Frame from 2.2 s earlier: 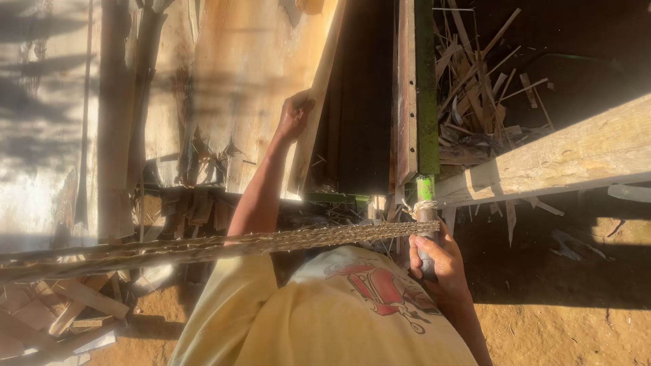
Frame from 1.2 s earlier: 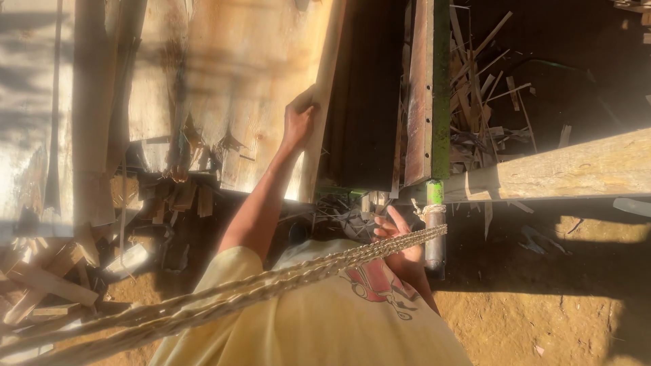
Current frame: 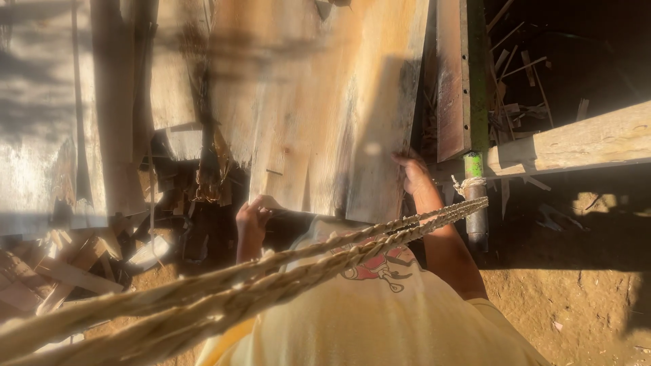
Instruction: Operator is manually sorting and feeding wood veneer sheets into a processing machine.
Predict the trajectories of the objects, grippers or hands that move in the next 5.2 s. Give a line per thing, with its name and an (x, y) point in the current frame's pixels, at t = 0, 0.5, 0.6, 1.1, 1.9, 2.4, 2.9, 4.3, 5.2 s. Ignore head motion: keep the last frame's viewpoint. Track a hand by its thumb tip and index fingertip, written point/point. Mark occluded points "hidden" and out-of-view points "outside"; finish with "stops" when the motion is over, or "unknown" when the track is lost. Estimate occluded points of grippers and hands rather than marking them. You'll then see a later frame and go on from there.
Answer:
large veneer sheet with knot hole: (317, 107) (313, 112) (313, 110) (292, 94) (302, 93) (322, 106) (320, 120) (310, 121) (332, 106)
green cutter blade lever with handle: (468, 112) (468, 112) (468, 112) (468, 112) (468, 112) (468, 112) (468, 112) (457, 112) (461, 127)
left hand: (258, 198)/(259, 204) (250, 217)/(257, 216) (253, 219)/(261, 218) (367, 102)/(347, 79) (378, 27)/(377, 9) (306, 152)/(277, 143) (273, 209)/(278, 215) (270, 217)/(269, 206) (299, 182)/(299, 161)
right hand: (392, 156)/(393, 145) (391, 165)/(390, 161) (392, 164)/(392, 158) (361, 178)/(369, 151) (378, 190)/(381, 152) (405, 190)/(405, 170) (407, 189)/(408, 182) (465, 230)/(461, 206) (447, 231)/(450, 209)

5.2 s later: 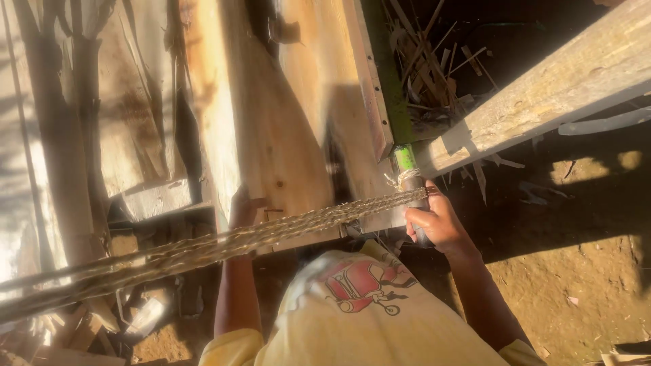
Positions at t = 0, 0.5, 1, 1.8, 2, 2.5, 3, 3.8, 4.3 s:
large veneer sheet with knot hole: (280, 122) (273, 109) (269, 105) (280, 109) (284, 104) (281, 106) (289, 106) (301, 130) (301, 145)
green cutter blade lever with handle: (387, 107) (394, 112) (405, 109) (405, 111) (409, 109) (398, 117) (397, 130) (407, 122) (408, 133)
left hand: (267, 200)/(264, 180) (248, 186)/(245, 170) (242, 193)/(236, 178) (257, 195)/(249, 183) (265, 199)/(258, 188) (262, 197)/(258, 181) (254, 197)/(251, 182) (281, 186)/(279, 171) (286, 188)/(283, 175)
right hand: (405, 210)/(404, 188) (403, 217)/(404, 182) (409, 218)/(412, 183) (410, 218)/(413, 182) (415, 219)/(415, 181) (407, 223)/(411, 190) (404, 231)/(421, 202) (418, 214)/(426, 189) (413, 225)/(421, 208)

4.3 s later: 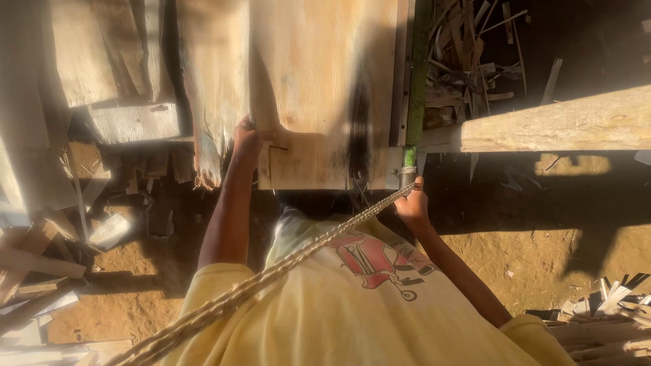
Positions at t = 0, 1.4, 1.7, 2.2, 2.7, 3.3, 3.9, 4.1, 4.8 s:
large veneer sheet with knot hole: (293, 89) (280, 61) (276, 70) (280, 69) (278, 69) (263, 59) (214, 36) (244, 46) (244, 46)
green cutter blade lever with handle: (414, 100) (436, 46) stops
long narrow veneer strip: hidden hidden (449, 82) (504, 4) (483, 15) (493, 20) (465, 23) (404, 8) (271, 21)
left hand: (269, 136)/(267, 121) (253, 132)/(243, 133) (240, 142)/(238, 142) (224, 175)/(219, 177) (181, 126)/(144, 133) (152, 121)/(151, 116) (96, 124)/(90, 118) (182, 86)/(168, 72) (170, 121)/(154, 137)
right hand: (395, 196)/(407, 181) (394, 159)/(393, 162) (437, 166)/(445, 170) (471, 151)/(473, 159) (465, 141)/(473, 129) (468, 129)/(478, 111) (451, 105)/(453, 88) (405, 84)/(404, 63) (433, 111)/(448, 92)

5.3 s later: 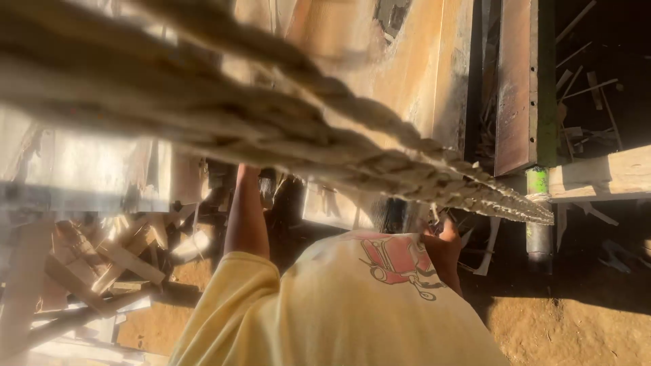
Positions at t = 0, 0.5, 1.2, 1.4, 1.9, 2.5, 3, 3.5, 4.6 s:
large veneer sheet with knot hole: (366, 86) (364, 80) (327, 79) (323, 82) (324, 85) (320, 74) (330, 123) stops
green cutter blade lever with handle: (531, 122) (531, 122) (531, 122) (531, 122) (531, 122) (531, 122) (531, 122) (531, 122) (513, 146)
long narrow veneer strip: (453, 81) (453, 81) (453, 81) (453, 81) (420, 62) (406, 58) (558, 105) (556, 139) (498, 124)
left hand: (279, 135)/(272, 141) (305, 141)/(299, 143) (375, 153)/(355, 137) (314, 137)/(283, 128) (277, 157)/(263, 161) (298, 162)/(283, 162) (418, 170)/(420, 154) (437, 194)/(431, 162) (446, 162)/(441, 132)
right hand: (423, 226)/(435, 219) (397, 215)/(395, 207) (413, 192)/(407, 188) (392, 177)/(394, 190) (372, 175)/(383, 173) (400, 155)/(399, 158) (432, 220)/(428, 213) (450, 218)/(443, 211) (493, 237)/(514, 211)

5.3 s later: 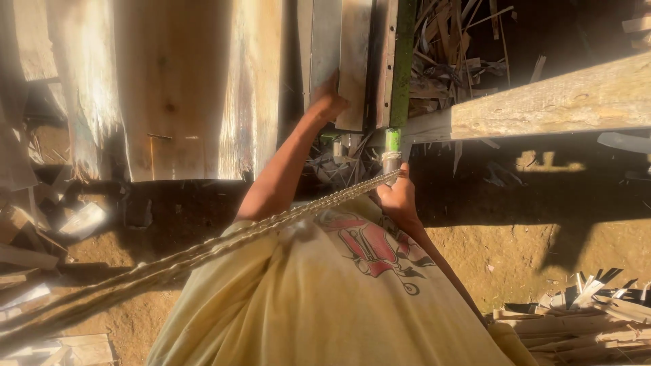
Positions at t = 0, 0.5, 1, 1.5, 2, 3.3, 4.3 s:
green cutter blade lever with handle: (395, 89) (402, 78) (405, 69) (381, 63) (381, 63) (381, 63) (372, 90)
long narrow veneer strip: (354, 63) (342, 62) (245, 41) outside (156, 80) (138, 38) (137, 23)
left hand: (347, 103)/(336, 66) (332, 128)/(335, 119) (242, 118)/(211, 91) (254, 69)/(231, 43) (132, 97)/(146, 95) (130, 48)/(126, 46) (144, 31)/(134, 25)
right hand: (379, 181)/(389, 167) (384, 178)/(395, 166) (389, 171)/(410, 151) (368, 197)/(377, 190) (262, 90)/(276, 75) (394, 168)/(374, 157) (359, 180)/(370, 171)

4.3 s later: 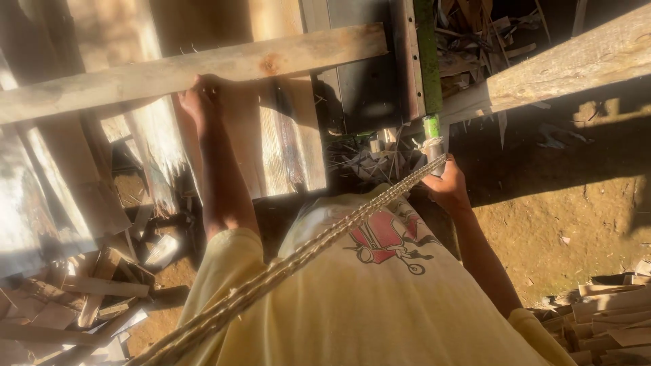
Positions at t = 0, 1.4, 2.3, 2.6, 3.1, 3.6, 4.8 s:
green cutter blade lever with handle: (424, 81) (443, 27) (448, 60) (445, 67) (439, 76) (437, 73) (467, 43)
long narrow veneer strip: (193, 71) (360, 54) (387, 52) (395, 49) (401, 57) (380, 55) (354, 105)
left hand: (202, 77)/(192, 74) (357, 111)/(360, 106) (384, 125)/(370, 89) (390, 107)/(377, 72) (390, 106)/(381, 69) (374, 103)/(361, 76) (354, 168)/(355, 157)
right hand: (423, 174)/(432, 162) (389, 159)/(384, 157) (444, 174)/(456, 137) (441, 170)/(459, 135) (431, 170)/(448, 140) (430, 164)/(443, 136) (411, 170)/(417, 161)

